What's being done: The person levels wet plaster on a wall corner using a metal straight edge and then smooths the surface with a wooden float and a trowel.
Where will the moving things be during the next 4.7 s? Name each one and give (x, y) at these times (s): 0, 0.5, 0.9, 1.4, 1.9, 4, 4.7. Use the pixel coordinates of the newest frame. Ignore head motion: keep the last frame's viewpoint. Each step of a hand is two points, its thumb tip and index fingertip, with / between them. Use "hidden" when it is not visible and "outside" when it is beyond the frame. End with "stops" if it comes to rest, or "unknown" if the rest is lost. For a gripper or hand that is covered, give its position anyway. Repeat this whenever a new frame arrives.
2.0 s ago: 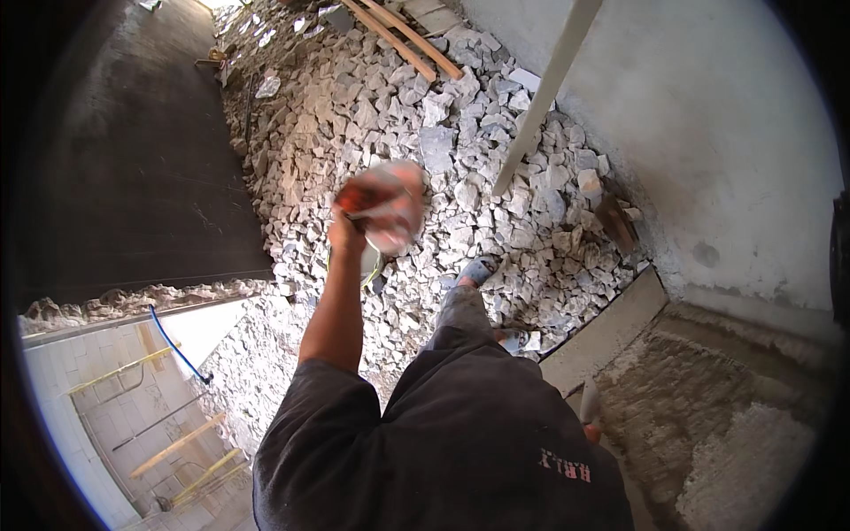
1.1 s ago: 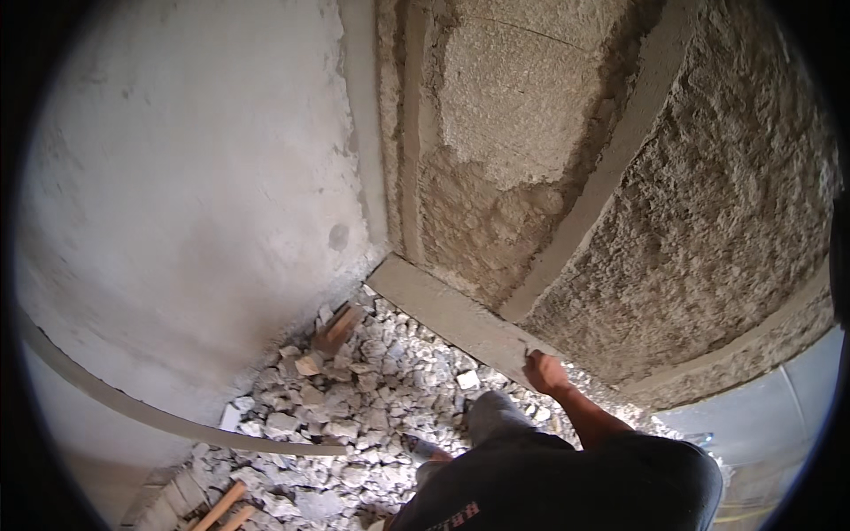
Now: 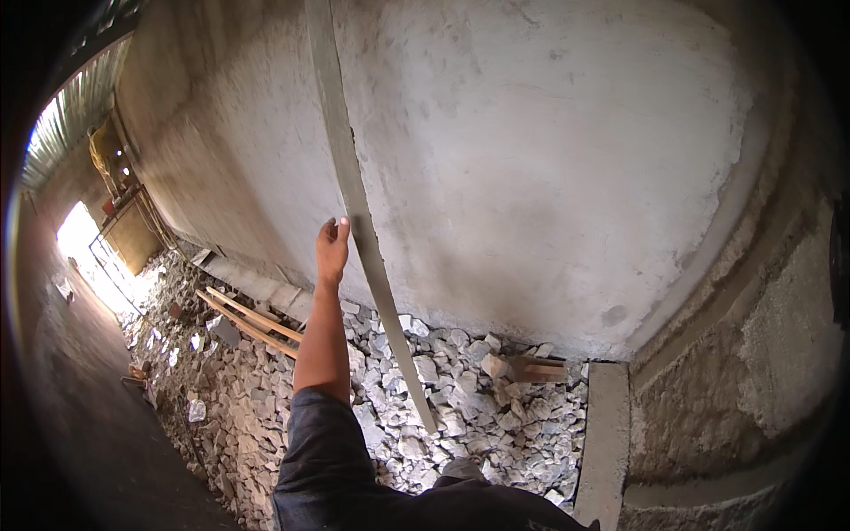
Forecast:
long metal straight edge: (356, 206) (351, 231) (375, 243) (525, 221) (513, 238) (737, 257) (746, 259)
wooden-handled trowel: (594, 524) (534, 421) (430, 382) (591, 217) (761, 340) (611, 511) (612, 516)
left hand: (343, 219)/(334, 220) (347, 221)/(346, 237) (370, 247)/(368, 262) (509, 274)/(493, 282) (509, 289)/(498, 291) (762, 225)/(756, 217) (766, 237)/(759, 226)
right hand: (583, 499)/(583, 501) (525, 448)/(527, 450) (423, 400)/(431, 396) (566, 276)/(571, 277) (740, 416)/(747, 399) (593, 511)/(587, 513) (592, 513)/(587, 515)

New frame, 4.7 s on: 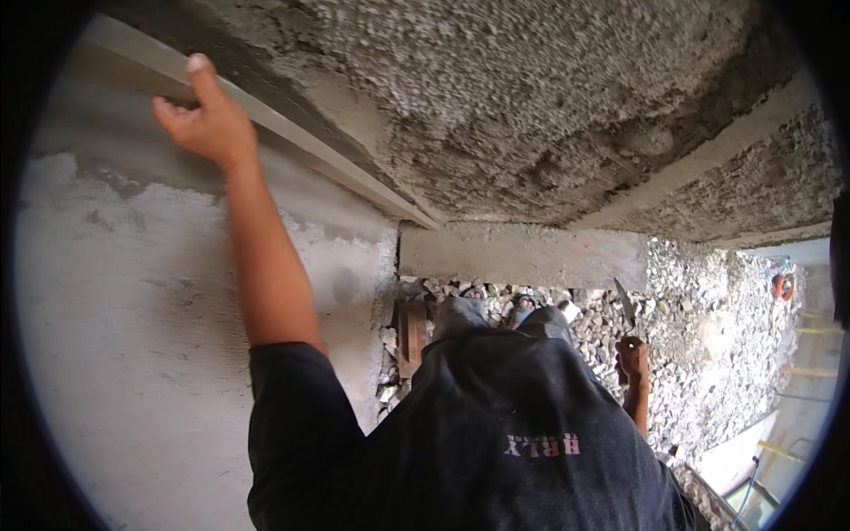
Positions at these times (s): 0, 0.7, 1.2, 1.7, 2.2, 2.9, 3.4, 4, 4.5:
long metal straight edge: (252, 113) (147, 27) outside (135, 2) hidden hidden hidden hidden (165, 4)
wooden-handled trowel: (628, 313) (590, 296) (588, 285) (586, 274) hidden hidden (583, 256) (582, 255) (585, 264)
left hand: (200, 59)/(183, 75) (232, 59)/(177, 72) (221, 38)/(171, 47) (210, 37)/(160, 43) (216, 40)/(162, 48) unknown
right hand: (620, 347)/(620, 348) (585, 325)/(586, 329) (587, 312)/(589, 317) (585, 288)/(587, 293) (580, 267)/(583, 272) (580, 265)/(584, 271) (585, 271)/(588, 277) (585, 281)/(588, 287) (588, 294)/(589, 300)

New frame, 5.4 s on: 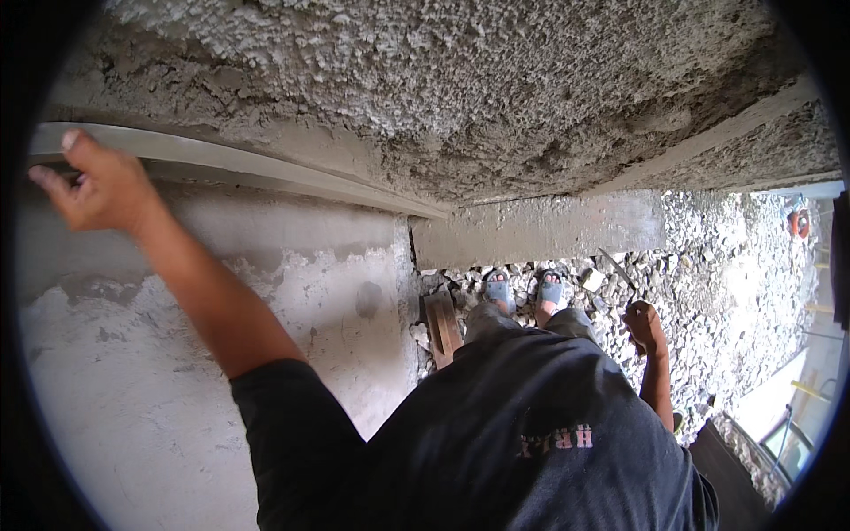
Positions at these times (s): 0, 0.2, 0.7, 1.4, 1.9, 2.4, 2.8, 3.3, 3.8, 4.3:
long metal straight edge: (199, 159) (207, 169) (199, 167) (114, 148) (102, 147) (50, 146) (71, 132) (76, 118) hidden hidden
wooden-handled trowel: (624, 277) (618, 280) (611, 286) (610, 266) (589, 254) (580, 247) (576, 241) (581, 235) stops
left hand: (82, 133)/(54, 171) (127, 141)/(86, 181) (154, 145)/(105, 181) (155, 147)/(106, 170) (152, 146)/(100, 167) (154, 148)/(100, 167) (170, 137)/(112, 148) (177, 133)/(116, 147) (149, 128)/(89, 143) (117, 127)/(69, 146)
right hand: (628, 315)/(627, 319) (624, 315)/(624, 321) (619, 315)/(620, 320) (616, 301)/(618, 303) (598, 288)/(601, 291) (590, 273)/(592, 279) (587, 275)/(588, 274) (588, 266)/(590, 268) (585, 266)/(589, 270) (582, 261)/(586, 266)

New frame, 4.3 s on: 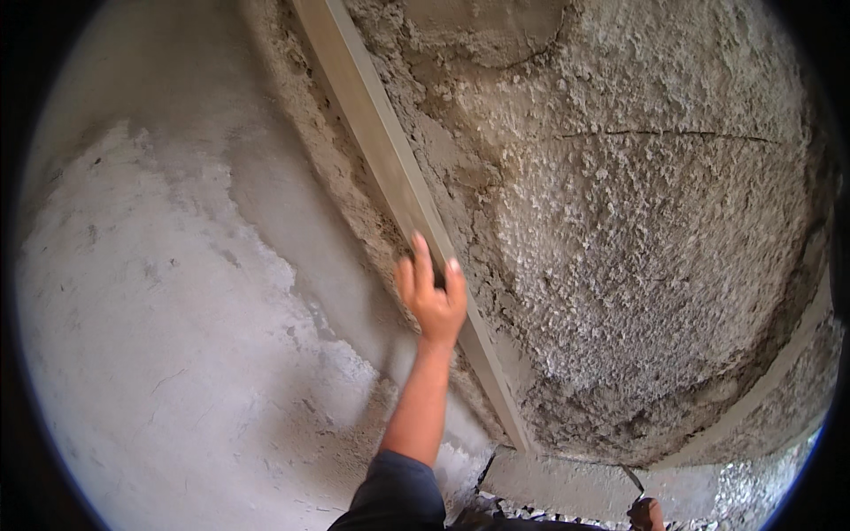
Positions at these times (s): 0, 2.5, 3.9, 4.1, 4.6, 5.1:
long metal straight edge: (409, 199) (377, 125) (385, 167) (406, 171) (464, 317) (448, 342)
wooden-handled trowel: (637, 486) hidden hidden (650, 487) (632, 506) outside
left hand: (450, 261)/(416, 233) (470, 296)/(436, 272) (455, 277)/(415, 251) (442, 232)/(405, 201) (491, 346)/(455, 323) (508, 393)/(486, 392)

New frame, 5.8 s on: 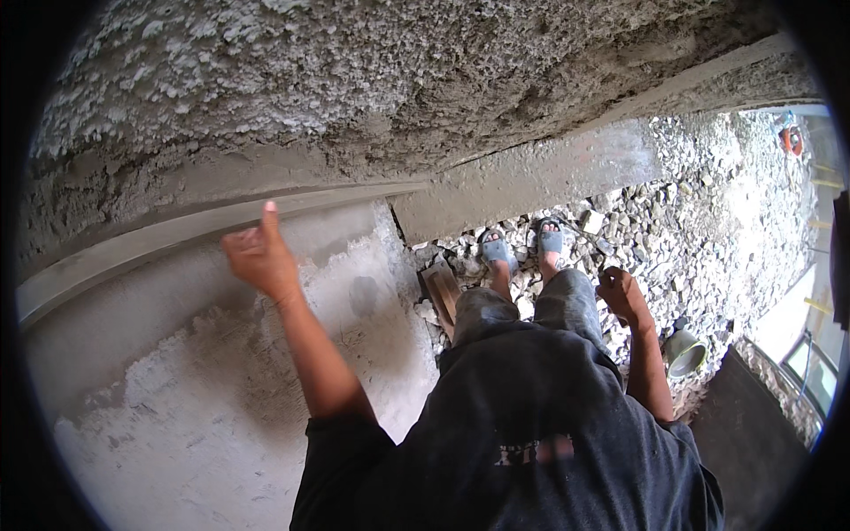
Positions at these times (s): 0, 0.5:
left hand: (267, 207)/(253, 228) (251, 212)/(235, 240)

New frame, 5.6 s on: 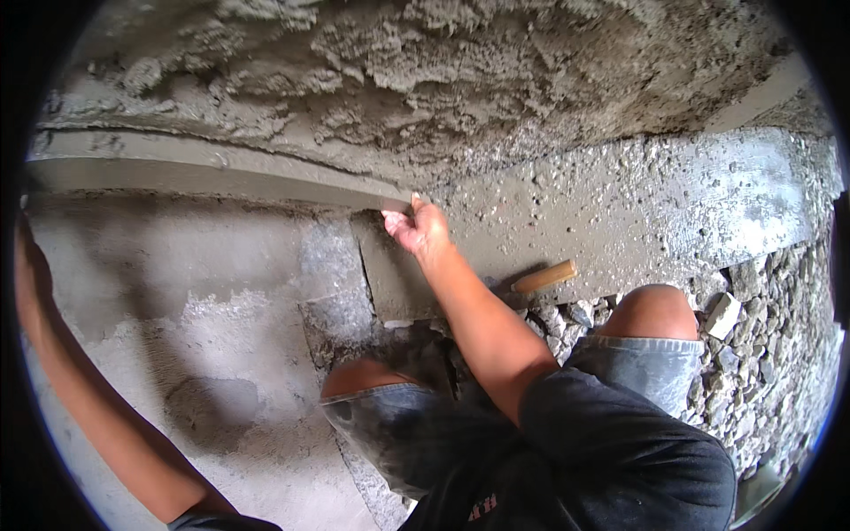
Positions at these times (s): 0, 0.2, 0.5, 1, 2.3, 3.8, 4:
long metal straight edge: (173, 179) (174, 164) (177, 162) (113, 164) hidden hidden hidden
right hand: (423, 188)/(408, 190) (419, 184)/(404, 186) (420, 188)/(404, 191) (410, 191)/(389, 197) (413, 185)/(397, 188) stops

